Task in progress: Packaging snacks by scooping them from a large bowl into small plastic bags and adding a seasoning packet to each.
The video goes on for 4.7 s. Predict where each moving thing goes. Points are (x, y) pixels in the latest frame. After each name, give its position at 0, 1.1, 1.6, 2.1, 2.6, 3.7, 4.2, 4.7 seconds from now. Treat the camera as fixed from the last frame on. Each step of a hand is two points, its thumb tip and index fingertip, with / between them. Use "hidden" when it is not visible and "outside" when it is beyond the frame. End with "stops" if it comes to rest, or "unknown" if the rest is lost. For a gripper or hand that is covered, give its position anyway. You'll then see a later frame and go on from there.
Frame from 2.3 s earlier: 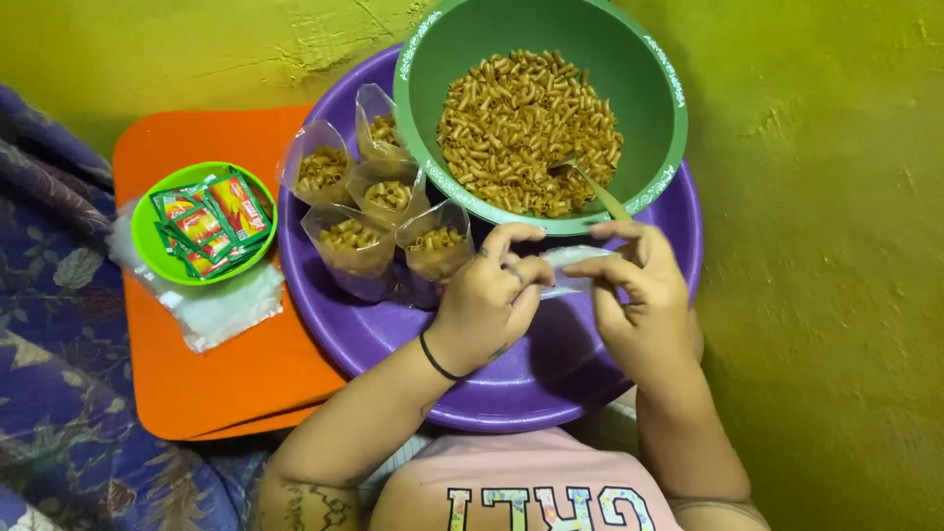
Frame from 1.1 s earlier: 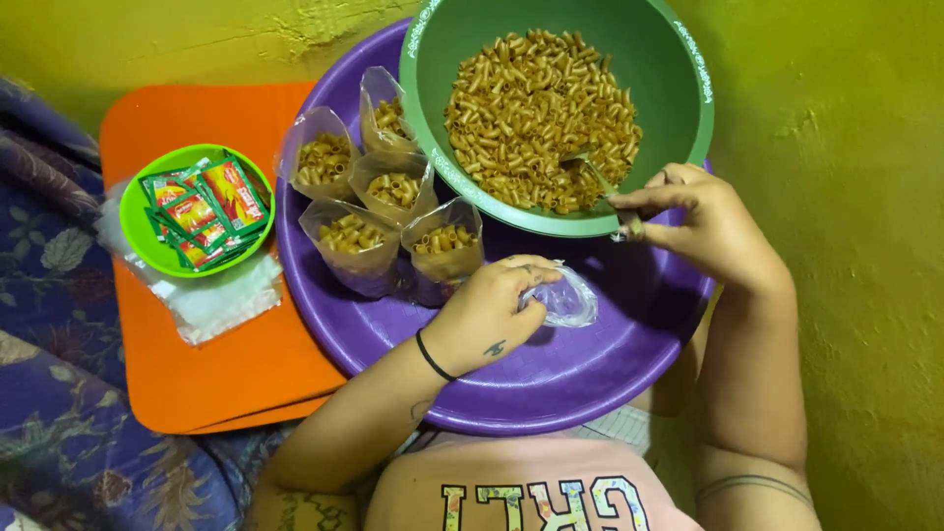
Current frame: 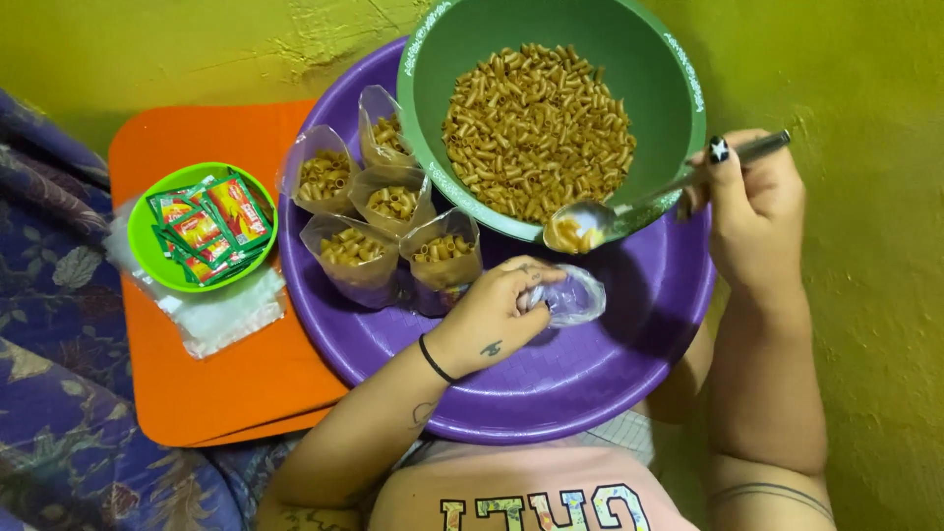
small clear plastic bag: (569, 298) (562, 284) (565, 287) (561, 284) (568, 285) (525, 330) (486, 342) (493, 352)
metal spoon: (664, 190) (601, 309) (598, 123) (604, 158) (661, 229) (582, 333) (547, 329) (546, 345)
left hand: (541, 312)/(564, 282) (541, 296)/(562, 261) (541, 304)/(568, 267) (532, 300)/(565, 259) (543, 297)/(556, 253) (505, 355)/(528, 303) (475, 368)/(486, 317) (480, 373)/(495, 327)
right hand: (715, 153)/(705, 158) (710, 240)/(714, 232) (644, 114)/(633, 108) (656, 130)/(649, 128) (705, 211)/(706, 201) (606, 346)/(603, 301) (540, 294)/(551, 281) (581, 325)/(587, 321)

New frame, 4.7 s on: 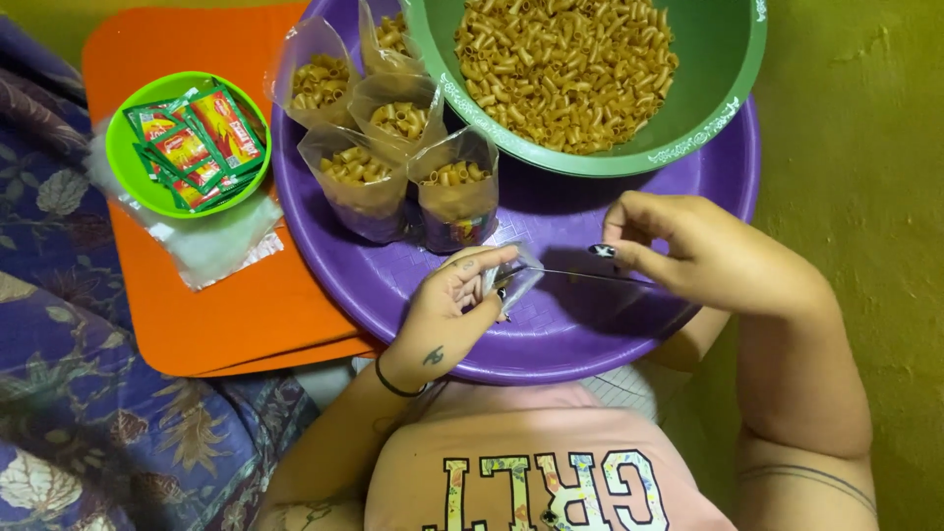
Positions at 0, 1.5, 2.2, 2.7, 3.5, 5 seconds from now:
small clear plastic bag: (512, 280) (518, 268) (571, 293) (571, 237) (573, 217) (577, 218)
metal spoon: (572, 274) (588, 262) (627, 279) (650, 242) (634, 216) (691, 133)
left hand: (497, 302)/(516, 253) (499, 294)/(518, 241) (546, 284)/(570, 258) (558, 244)/(571, 222) (548, 229)/(572, 203) (551, 231)/(566, 218)
right hand: (613, 255)/(619, 251) (632, 296)/(633, 236) (644, 292)/(650, 284) (676, 251)/(702, 252) (654, 228)/(682, 247) (735, 98)/(760, 83)

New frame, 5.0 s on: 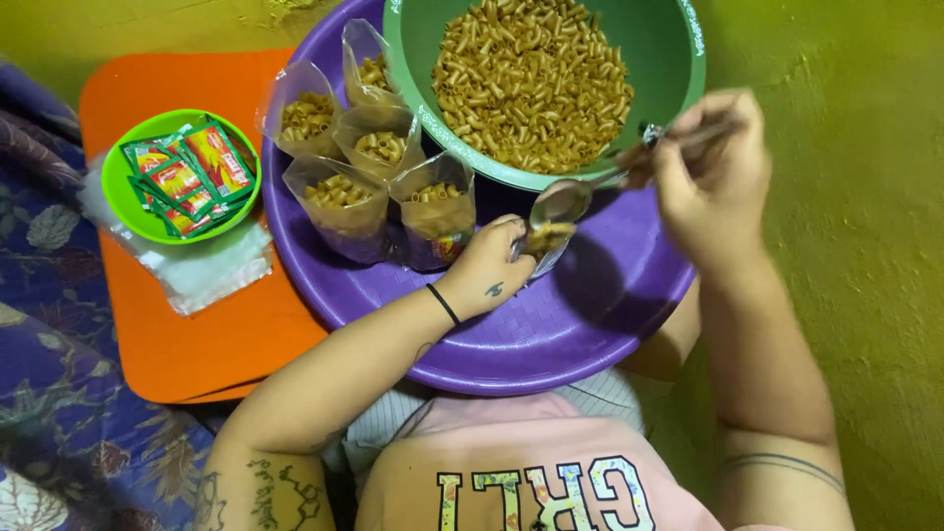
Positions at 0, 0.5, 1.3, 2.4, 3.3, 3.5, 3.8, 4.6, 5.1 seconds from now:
metal spoon: (634, 167) (651, 252) (592, 290) (639, 227) (600, 250) (602, 249) (703, 205) (618, 127) (654, 144)
left hand: (524, 260)/(536, 247) (518, 261)/(545, 231) (518, 263)/(544, 233) (521, 262)/(546, 232) (516, 266)/(537, 253) (520, 260)/(543, 239) (521, 260)/(544, 236) stops
right hand: (668, 136)/(684, 124) (667, 247)/(706, 256) (560, 344)/(552, 305) (665, 240)/(649, 237) (627, 241)/(645, 248) (629, 243)/(657, 250) (650, 214)/(679, 216) (672, 89)/(681, 80) (708, 106)/(734, 91)

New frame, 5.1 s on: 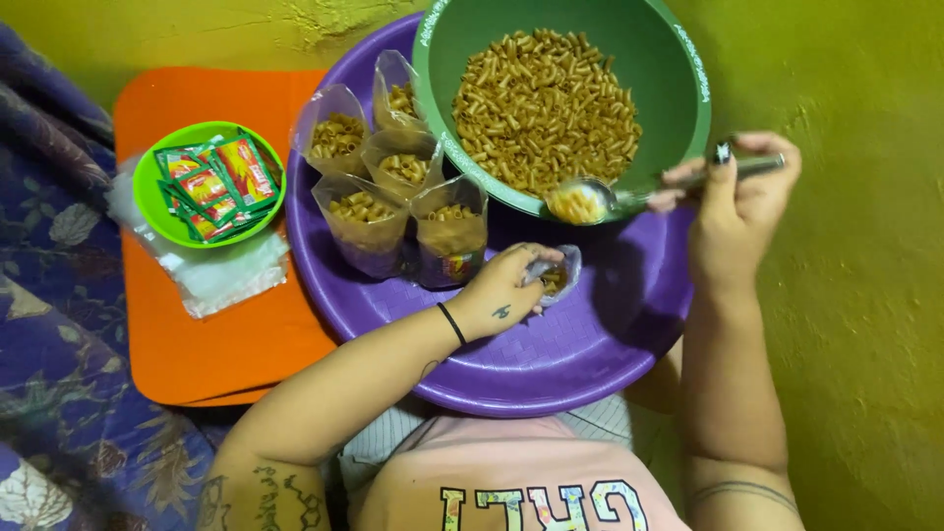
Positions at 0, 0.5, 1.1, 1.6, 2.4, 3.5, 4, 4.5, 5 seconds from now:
metal spoon: (667, 186) (617, 262) (595, 273) (601, 281) (629, 136) (651, 241) (599, 274) (598, 287) (599, 286)
right hand: (719, 154)/(745, 143) (657, 254)/(669, 251) (620, 280)/(636, 276) (625, 289)/(648, 300) (658, 135)/(683, 118) (690, 226)/(711, 205) (617, 289)/(634, 277) (622, 303)/(646, 317) (622, 297)/(648, 313)

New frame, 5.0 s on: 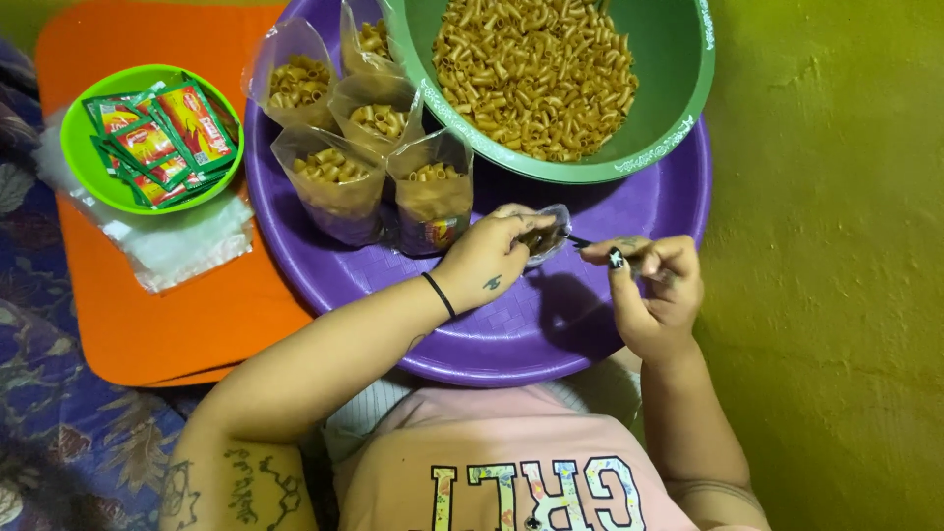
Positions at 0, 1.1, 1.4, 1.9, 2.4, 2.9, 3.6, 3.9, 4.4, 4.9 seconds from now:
metal spoon: (592, 248) (595, 247) (588, 257) (634, 253) (584, 47) (613, 76) (609, 222) (580, 243) (576, 242) (584, 239)
right hand: (615, 259)/(642, 276) (624, 261)/(647, 282) (611, 268)/(636, 290) (669, 259)/(704, 277) (618, 40)/(629, 6) (659, 47)/(683, 34) (646, 215)/(658, 207) (590, 246)/(596, 248) (588, 249)/(596, 258) (604, 248)/(615, 259)

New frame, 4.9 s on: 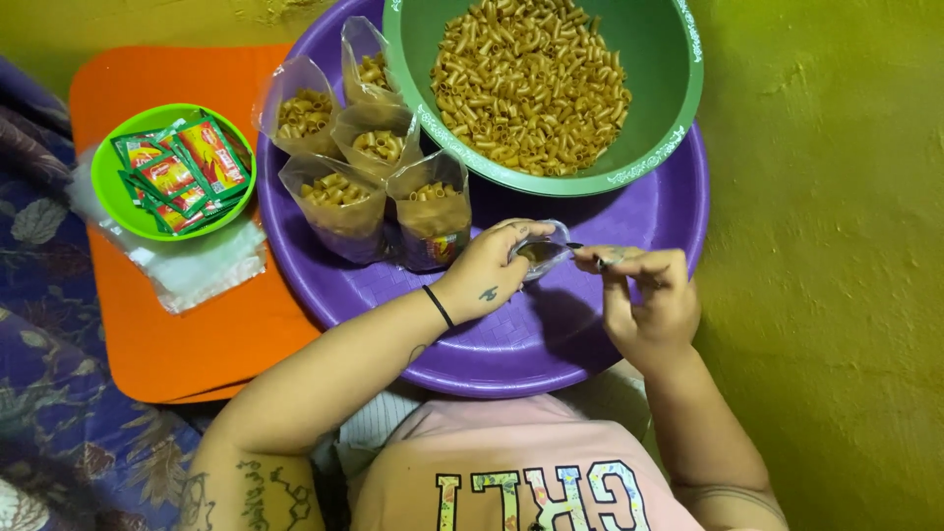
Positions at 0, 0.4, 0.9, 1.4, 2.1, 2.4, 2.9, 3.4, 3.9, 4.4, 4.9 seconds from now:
small clear plastic bag: (541, 249) (541, 252) (542, 256) (538, 250) (531, 260) (525, 264) (523, 261) (523, 265) (525, 266) (522, 254) (529, 256)
metal spoon: (583, 251) (577, 260) (577, 262) (571, 255) (596, 265) (584, 268) (569, 285) (572, 295) (567, 301) (669, 237) (612, 105)
left hand: (516, 263)/(553, 232) (515, 261)/(554, 235) (513, 263)/(548, 241) (515, 260)/(544, 235) (510, 273)/(539, 242) (498, 272)/(533, 244) (497, 273)/(528, 238) (497, 279)/(528, 245) (499, 278)/(534, 243) (496, 269)/(529, 233) (500, 274)/(536, 239)
right hand: (603, 259)/(613, 270) (582, 266)/(592, 279) (589, 274)/(610, 281) (585, 259)/(595, 257) (605, 269)/(630, 272) (598, 271)/(620, 289) (578, 283)/(602, 299) (578, 289)/(599, 303) (564, 297)/(582, 308) (695, 235)/(727, 258) (631, 89)/(648, 71)

